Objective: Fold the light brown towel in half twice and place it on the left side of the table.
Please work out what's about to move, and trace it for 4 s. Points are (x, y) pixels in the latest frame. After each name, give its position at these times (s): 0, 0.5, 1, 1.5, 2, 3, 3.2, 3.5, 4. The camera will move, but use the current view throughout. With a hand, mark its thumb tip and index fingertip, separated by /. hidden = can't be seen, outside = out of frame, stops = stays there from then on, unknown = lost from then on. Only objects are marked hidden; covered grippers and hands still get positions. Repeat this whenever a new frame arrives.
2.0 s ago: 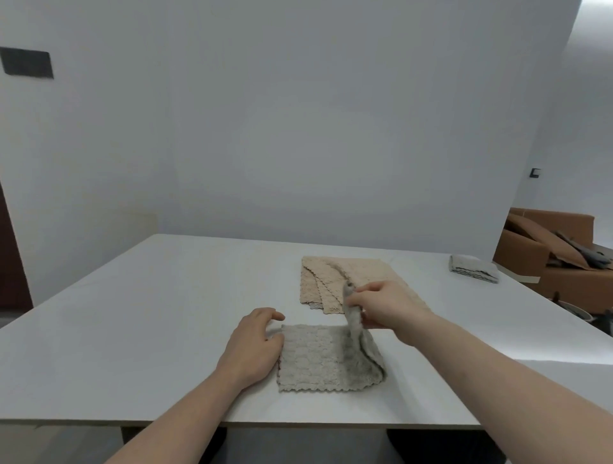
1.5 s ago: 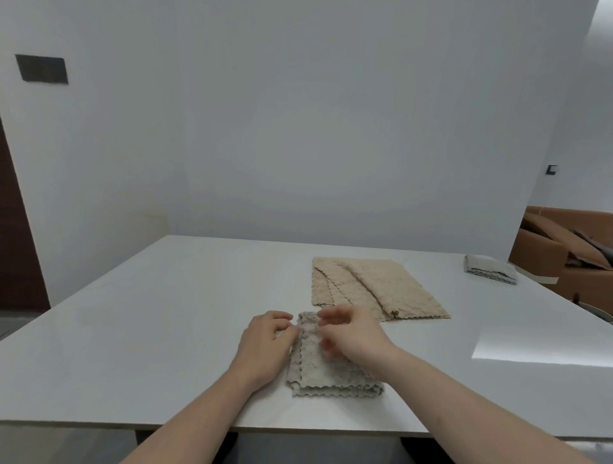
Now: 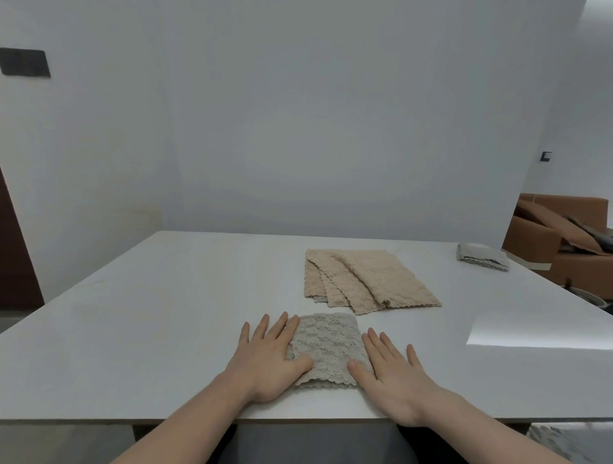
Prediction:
gray textured towel: (327, 349) (326, 349) (326, 353) (326, 352) (327, 352) (286, 279) (239, 267) (154, 254) (137, 230)
left hand: (309, 352)/(296, 311) (303, 326)/(284, 318) (305, 345)/(290, 328) (295, 331)/(289, 315) (296, 342)/(301, 332) (246, 287)/(262, 258) (197, 274)/(223, 252) (121, 256)/(154, 242) (102, 230)/(140, 220)
right hand: (352, 359)/(367, 330) (341, 317)/(354, 313) (339, 338)/(346, 336) (344, 333)/(351, 334) (350, 339)/(356, 303) (320, 278)/(312, 247) (267, 262)/(269, 240) (178, 253)/(193, 233) (155, 227)/(175, 219)

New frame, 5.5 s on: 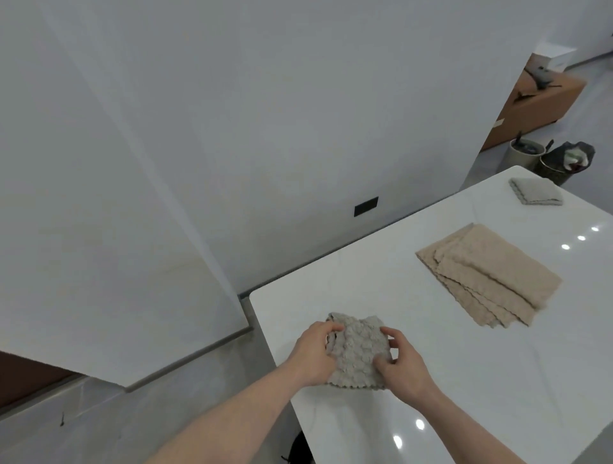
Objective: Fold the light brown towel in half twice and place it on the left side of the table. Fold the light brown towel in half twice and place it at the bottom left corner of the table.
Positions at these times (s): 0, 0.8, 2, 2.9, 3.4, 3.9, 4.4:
gray textured towel: (357, 351) (346, 284) (352, 280) (345, 281) stops
left hand: (330, 354)/(341, 326) (323, 280)/(334, 260) (329, 292)/(343, 266) (359, 433)/(361, 377) (428, 446)/(419, 387) outside/(473, 416) (544, 429)/(510, 376)
right hand: (379, 356)/(380, 329) (353, 288)/(361, 267) (363, 299)/(365, 278) (427, 449)/(426, 392) (482, 448)/(472, 390) (568, 445)/(535, 388) outside/(582, 361)

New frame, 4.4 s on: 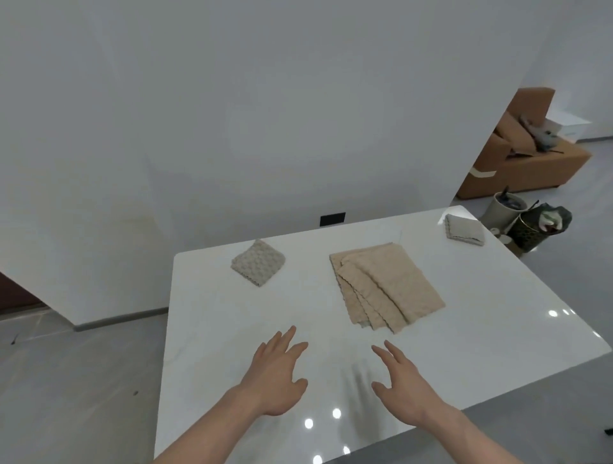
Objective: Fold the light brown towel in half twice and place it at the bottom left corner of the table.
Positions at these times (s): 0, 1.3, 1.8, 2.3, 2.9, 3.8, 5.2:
light brown towel: (393, 285) (394, 289) (401, 308) (408, 318) (406, 327) (406, 362) (389, 347)
left hand: (303, 374)/(305, 336) (377, 353)/(366, 329) (374, 363)/(364, 347) (415, 396)/(406, 368) (413, 388)/(407, 384) (388, 413)/(388, 407) (364, 338)/(360, 347)
right hand: (375, 381)/(374, 343) (412, 317)/(408, 315) (435, 336)/(431, 340) (427, 370)/(421, 363) (436, 363)/(440, 373) (476, 378)/(472, 381) (450, 314)/(443, 314)

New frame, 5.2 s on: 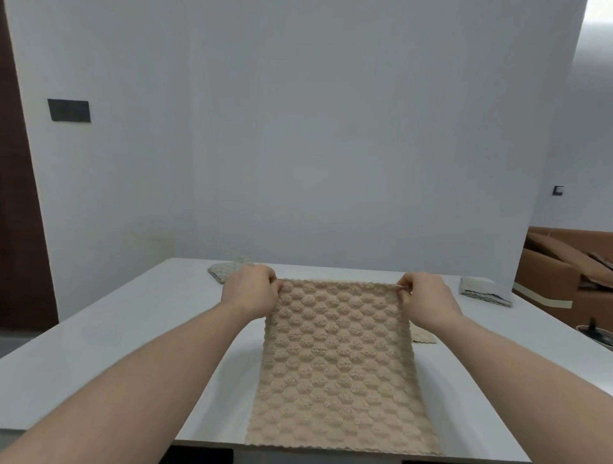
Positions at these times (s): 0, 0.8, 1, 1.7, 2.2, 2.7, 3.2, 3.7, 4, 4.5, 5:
light brown towel: (339, 364) (342, 388) (343, 393) (343, 393) (344, 387) (341, 371) (342, 369) (340, 368) (341, 368) (345, 370) (337, 360)
left hand: (278, 276)/(272, 288) (272, 343)/(277, 348) (271, 373)/(274, 378) (275, 403)/(273, 407) (336, 383)/(335, 354) (338, 365)/(331, 340) (324, 363)/(308, 336) (290, 362)/(275, 335) (289, 362)/(273, 333) (284, 359)/(274, 334) (273, 350)/(273, 331)
right hand: (405, 289)/(397, 292) (427, 366)/(419, 370) (433, 397)/(426, 401) (438, 428)/(429, 434) (359, 379)/(360, 349) (356, 364)/(358, 338) (362, 362)/(371, 339) (398, 360)/(408, 346) (394, 353)/(407, 344) (388, 350)/(402, 372) (363, 314)/(363, 314)

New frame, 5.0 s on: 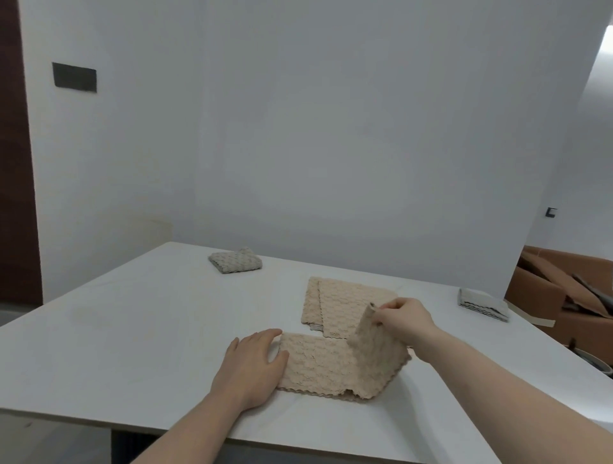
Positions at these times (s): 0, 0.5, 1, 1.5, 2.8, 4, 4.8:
light brown towel: (347, 362) (318, 364) (307, 359) (304, 360) (317, 365) (315, 364) (318, 350)
left hand: (282, 346)/(281, 326) (284, 341)/(285, 349) (292, 351)/(281, 362) (290, 358)/(286, 339) (307, 356)/(291, 329) (282, 369)/(275, 337) (299, 356)/(293, 347)
right hand: (376, 317)/(376, 317) (313, 318)/(314, 318) (315, 325)/(308, 323) (316, 357)/(319, 334) (328, 364)/(342, 341) (341, 389)/(349, 360) (340, 359)/(354, 350)

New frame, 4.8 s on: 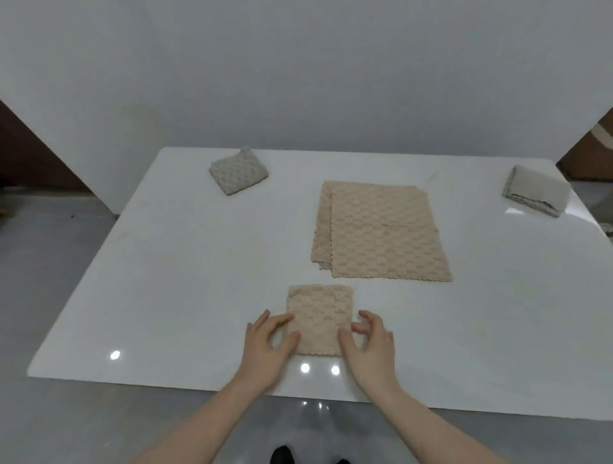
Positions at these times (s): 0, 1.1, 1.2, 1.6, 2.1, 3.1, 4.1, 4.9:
light brown towel: (320, 320) (271, 294) (249, 290) (193, 284) (171, 277) (107, 250) (120, 222) (134, 231)
left hand: (301, 334)/(297, 318) (253, 304)/(266, 287) (234, 296)/(240, 279) (181, 275)/(173, 266) (155, 261)/(164, 264) (92, 241)/(95, 228) (96, 230)/(121, 202) (116, 243)/(129, 214)
right hand: (340, 330)/(356, 313) (302, 294)/(283, 285) (279, 297)/(272, 285) (210, 290)/(242, 253) (189, 285)/(193, 242) (117, 259)/(130, 230) (130, 235)/(149, 209) (143, 247)/(148, 214)

